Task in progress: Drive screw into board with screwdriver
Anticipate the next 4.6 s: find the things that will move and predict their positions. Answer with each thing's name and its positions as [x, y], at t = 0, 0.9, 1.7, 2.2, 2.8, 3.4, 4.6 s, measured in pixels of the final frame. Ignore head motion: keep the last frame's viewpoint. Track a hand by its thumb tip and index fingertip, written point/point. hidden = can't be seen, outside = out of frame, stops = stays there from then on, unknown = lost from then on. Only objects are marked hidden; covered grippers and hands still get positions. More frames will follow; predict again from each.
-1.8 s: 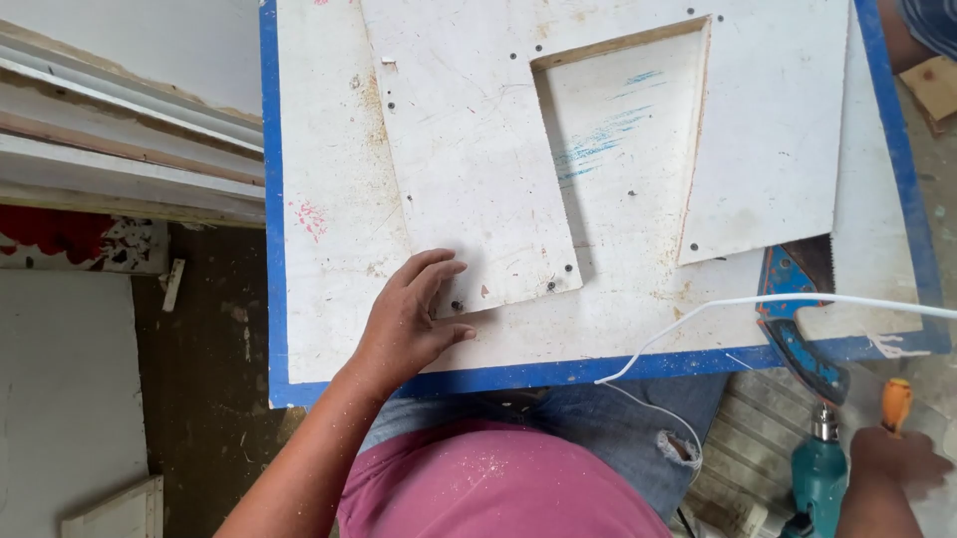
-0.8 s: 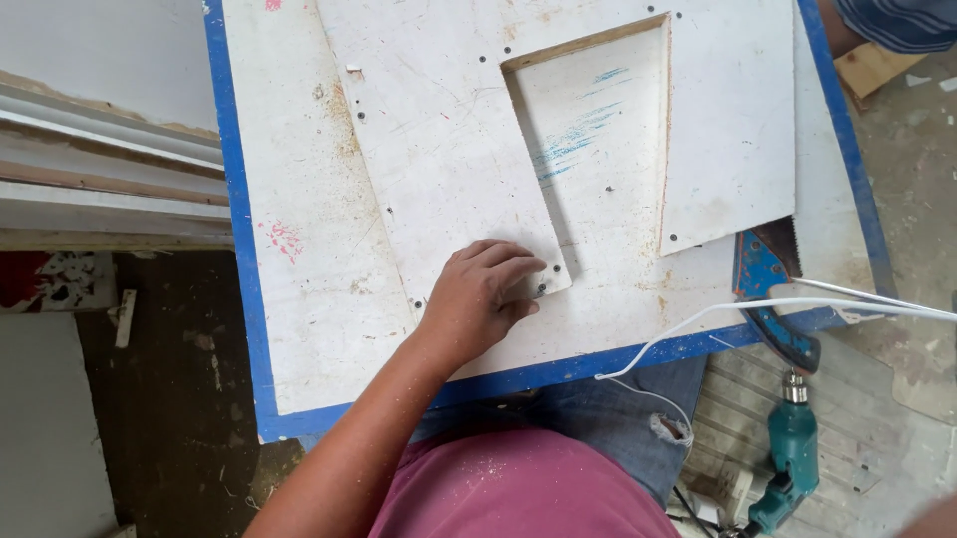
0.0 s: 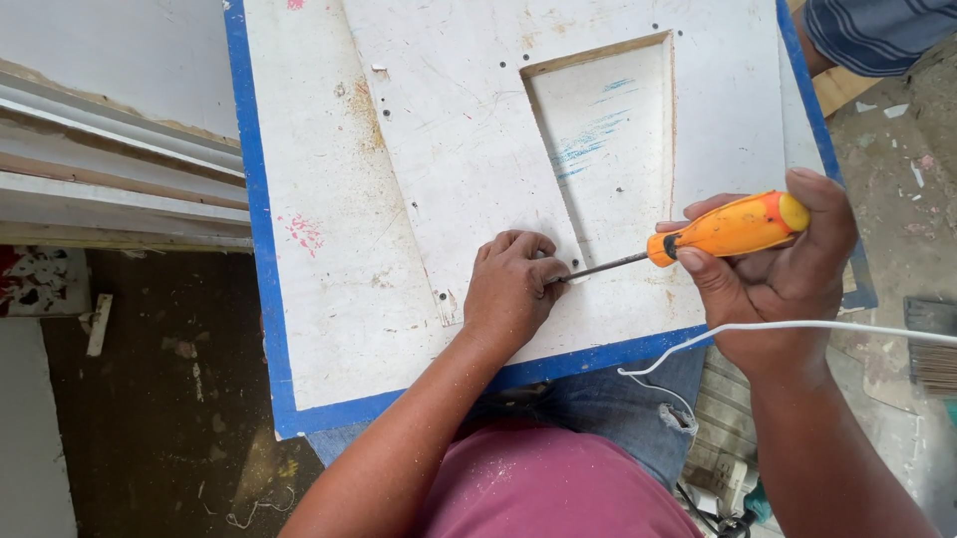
orange-handled screwdriver: [700, 236] [644, 226] [635, 234] [623, 243] [635, 233] [651, 222] [639, 238]
right hand: [684, 248]/[785, 190] [643, 236]/[671, 174] [634, 250]/[652, 163] [649, 243]/[640, 208] [664, 230]/[648, 170] [658, 216]/[675, 176] [664, 237]/[643, 184]

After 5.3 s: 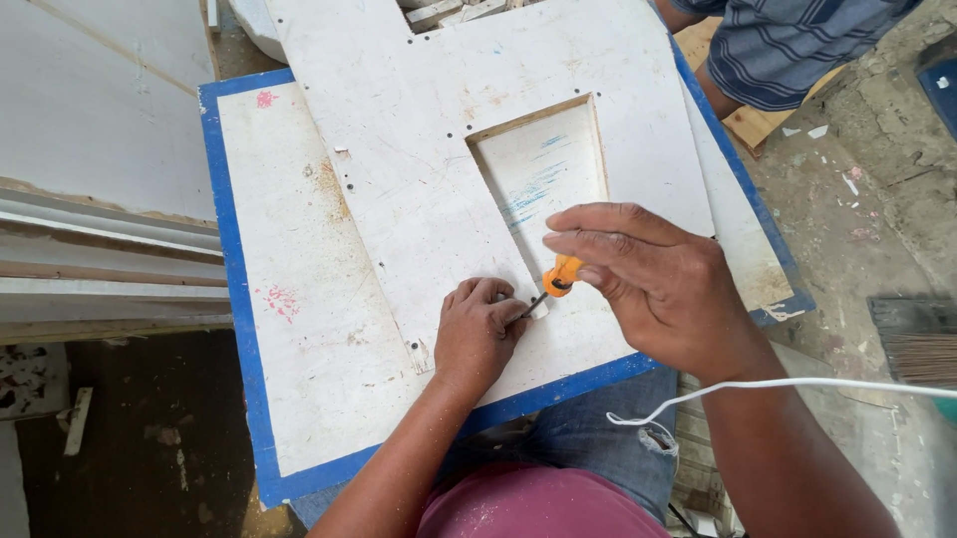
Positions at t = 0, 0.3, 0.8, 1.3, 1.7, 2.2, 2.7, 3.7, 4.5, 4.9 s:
right hand: [577, 264]/[550, 234] [577, 287]/[553, 228] [557, 285]/[580, 233] [570, 295]/[547, 251] [584, 284]/[552, 244] [567, 280]/[568, 219] [566, 275]/[549, 230] [578, 299]/[537, 238] [585, 274]/[554, 215] [572, 280]/[547, 229]

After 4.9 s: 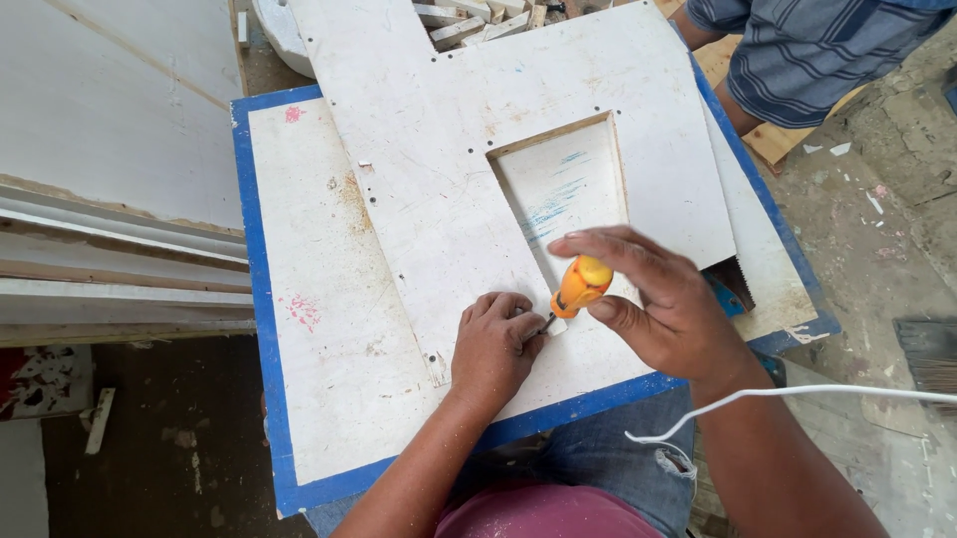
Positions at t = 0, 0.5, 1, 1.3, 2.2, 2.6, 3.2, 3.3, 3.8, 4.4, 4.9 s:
orange-handled screwdriver: [576, 288] [572, 291] [579, 285] [591, 279] [586, 279] [600, 282] [607, 284] [601, 307] [587, 295] [587, 282] [567, 287]
right hand: [585, 299]/[561, 248] [595, 296]/[561, 251] [595, 287]/[562, 244] [582, 290]/[587, 235] [592, 293]/[582, 247] [587, 297]/[582, 260] [572, 323]/[588, 263] [588, 345]/[568, 281] [538, 310]/[588, 274] [555, 273]/[562, 270] [535, 276]/[513, 287]

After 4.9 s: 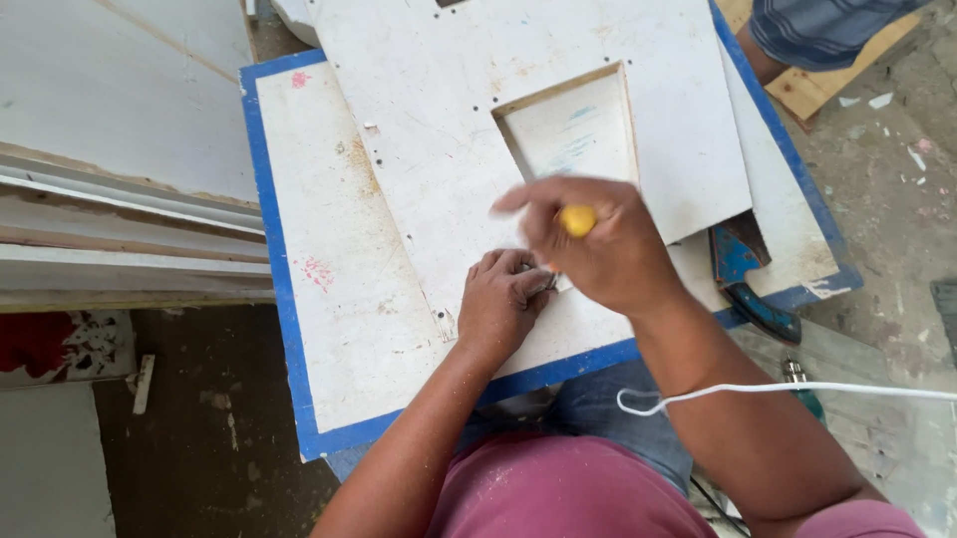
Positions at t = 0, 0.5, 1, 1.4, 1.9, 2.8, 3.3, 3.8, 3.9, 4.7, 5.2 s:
orange-handled screwdriver: [570, 236] [581, 235] [589, 226] [571, 197] [552, 197] [553, 255] [560, 254] [581, 227] [571, 232] [583, 218] [587, 219]
white board with cut-out notches: [484, 87] [484, 87] [494, 84] [485, 55] [462, 82] stops
small dark screw: hidden hidden hidden [543, 256] [542, 262] [541, 270] [540, 274] [535, 266] stops
left hand: [543, 295]/[546, 287] [542, 305]/[546, 294] [532, 305]/[540, 289] [528, 276]/[533, 251] [546, 239]/[545, 243] [534, 280]/[553, 266] [537, 289]/[549, 268] [530, 280]/[548, 266] [530, 279]/[547, 265] [530, 279]/[554, 248] [527, 281]/[553, 250]
right hand: [536, 224]/[516, 240] [565, 191]/[538, 225] [548, 247]/[524, 250] [536, 139]/[523, 164] [499, 182]/[473, 177] [596, 242]/[555, 237] [580, 224]/[590, 216] [584, 213]/[604, 204] [603, 214]/[572, 209] [610, 209]/[620, 210] [619, 220]/[616, 215]

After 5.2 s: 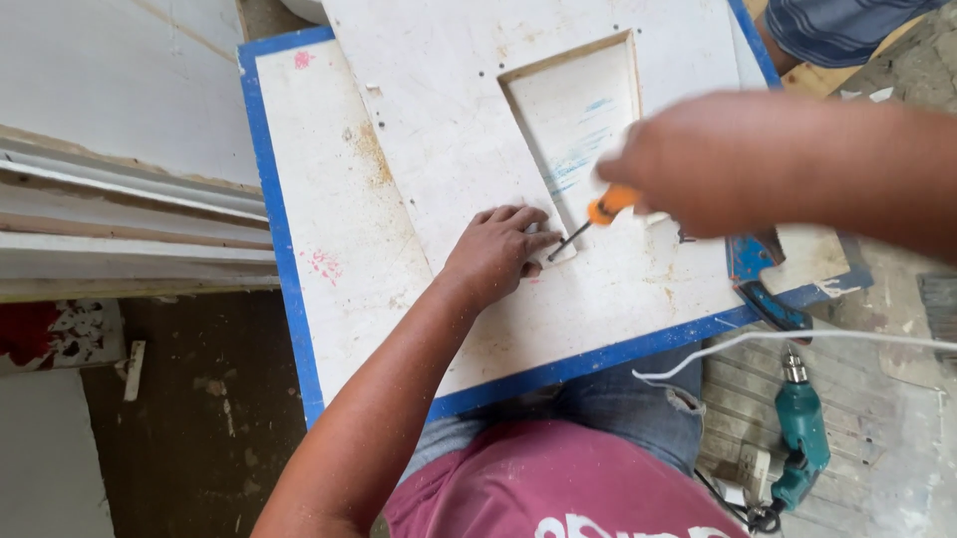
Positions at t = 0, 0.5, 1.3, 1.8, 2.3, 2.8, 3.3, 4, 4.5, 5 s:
left hand: [533, 268]/[560, 236] [539, 270]/[565, 240] [621, 258]/[616, 205] [599, 214]/[583, 213] [595, 225]/[559, 215] [590, 218]/[558, 215] [603, 227]/[613, 182] [582, 202]/[561, 214] [582, 220]/[560, 229] [597, 219]/[572, 222]
right hand: [644, 208]/[638, 203] [632, 205]/[635, 197] [536, 191]/[547, 165] [498, 193]/[465, 198] [553, 115]/[513, 111] [543, 109]/[507, 105] [511, 181]/[465, 160] [586, 94]/[550, 90] [590, 121]/[560, 123] [618, 120]/[586, 117]

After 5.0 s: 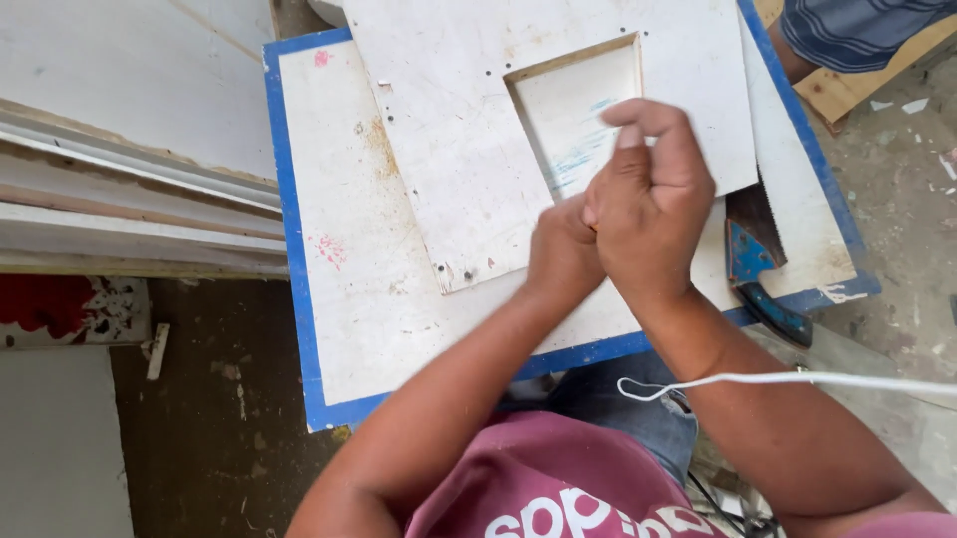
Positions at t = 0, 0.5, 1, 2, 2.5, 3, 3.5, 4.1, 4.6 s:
orange-handled screwdriver: hidden [588, 222] [587, 224] [585, 227] [589, 222] [592, 218] [622, 175] hidden hidden
left hand: [610, 223]/[585, 225] [604, 225]/[579, 229] [610, 226]/[589, 228] [609, 226]/[583, 231] [612, 224]/[585, 229] [612, 221]/[583, 223] [586, 211]/[576, 223] [592, 208]/[583, 204] [605, 222]/[595, 217]
right hand: [627, 122]/[598, 119] [612, 119]/[582, 119] [621, 124]/[592, 115] [614, 129]/[584, 122] [614, 125]/[585, 120] [628, 117]/[597, 115] [588, 124]/[560, 104] [576, 120]/[543, 110] [598, 114]/[570, 114]

